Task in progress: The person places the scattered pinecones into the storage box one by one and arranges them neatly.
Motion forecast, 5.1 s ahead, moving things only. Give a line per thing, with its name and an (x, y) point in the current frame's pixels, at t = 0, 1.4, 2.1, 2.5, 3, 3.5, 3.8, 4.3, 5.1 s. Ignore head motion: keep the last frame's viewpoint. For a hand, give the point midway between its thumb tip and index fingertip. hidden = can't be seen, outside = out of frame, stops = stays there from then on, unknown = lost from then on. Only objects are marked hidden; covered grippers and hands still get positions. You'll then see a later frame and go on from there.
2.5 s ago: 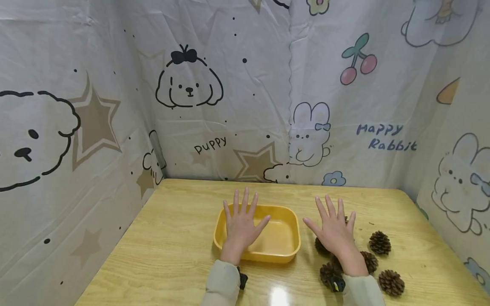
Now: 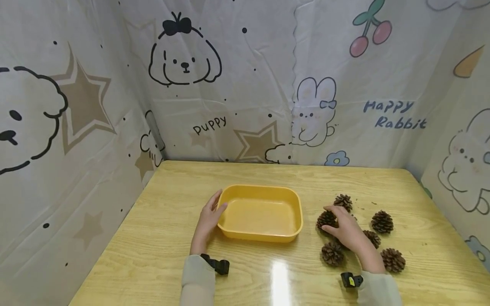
brown pinecone: (328, 222) (326, 217) (320, 206) (313, 203) (305, 202) (297, 201) (292, 201) (281, 201) (264, 202)
right hand: (320, 215) (321, 210) (316, 201) (310, 200) (303, 198) (295, 197) (289, 197) (279, 197) (262, 198)

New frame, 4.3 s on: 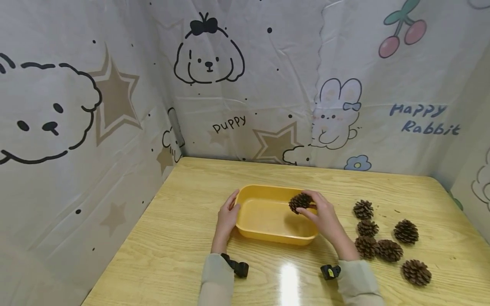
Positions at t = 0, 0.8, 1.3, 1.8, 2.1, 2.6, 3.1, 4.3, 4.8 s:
brown pinecone: (300, 202) (282, 202) (277, 201) (270, 200) (263, 201) (256, 202) stops
right hand: (298, 199) (280, 199) (274, 197) (266, 197) (260, 197) (253, 198) (252, 198) (265, 196) (285, 197)

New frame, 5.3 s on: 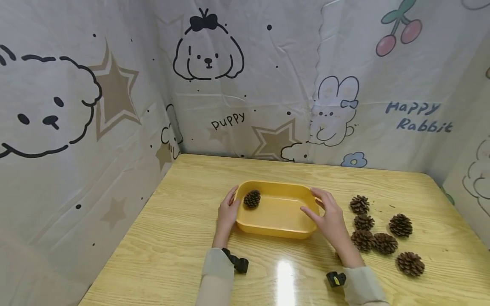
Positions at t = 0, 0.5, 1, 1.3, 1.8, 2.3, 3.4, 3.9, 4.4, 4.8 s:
brown pinecone: (348, 253) (348, 253) (348, 253) (348, 253) (348, 252) (348, 252) (347, 234) (335, 221) (320, 211) (306, 205)
right hand: (304, 198) (322, 209) (334, 221) (338, 231) (340, 241) (341, 245) (342, 228) (333, 218) (317, 207) (303, 202)

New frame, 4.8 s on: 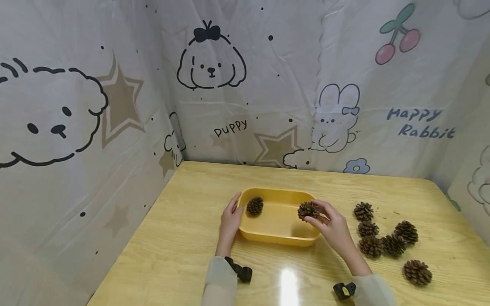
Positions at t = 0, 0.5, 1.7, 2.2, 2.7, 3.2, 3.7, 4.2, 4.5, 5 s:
brown pinecone: (309, 211) (293, 207) (277, 204) (273, 205) (272, 207) stops
right hand: (306, 208) (291, 203) (273, 200) (269, 202) (267, 202) (268, 200) (279, 199) (290, 201) (303, 208) (332, 215)

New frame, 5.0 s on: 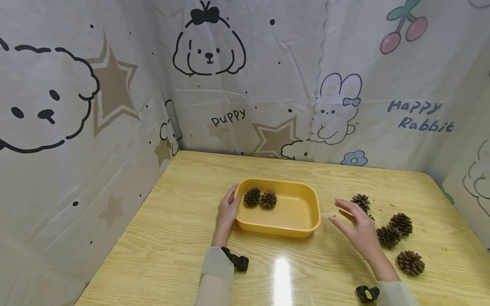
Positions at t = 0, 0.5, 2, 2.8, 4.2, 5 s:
brown pinecone: (366, 238) (366, 238) (370, 237) (358, 226) (320, 205) (303, 200)
right hand: (330, 208) (355, 219) (364, 231) (353, 222) (318, 203) (301, 199)

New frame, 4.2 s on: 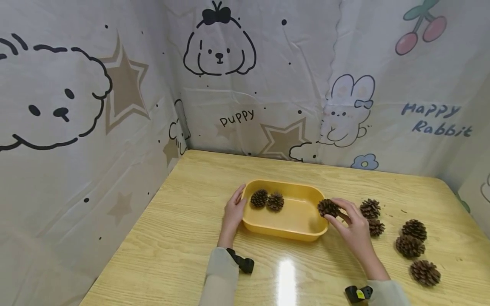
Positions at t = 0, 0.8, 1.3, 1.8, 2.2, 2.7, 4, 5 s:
brown pinecone: (328, 208) (311, 203) (302, 201) (298, 200) (292, 202) (289, 203) stops
right hand: (326, 207) (309, 201) (299, 199) (294, 199) (288, 200) (284, 201) (298, 196) (353, 203)

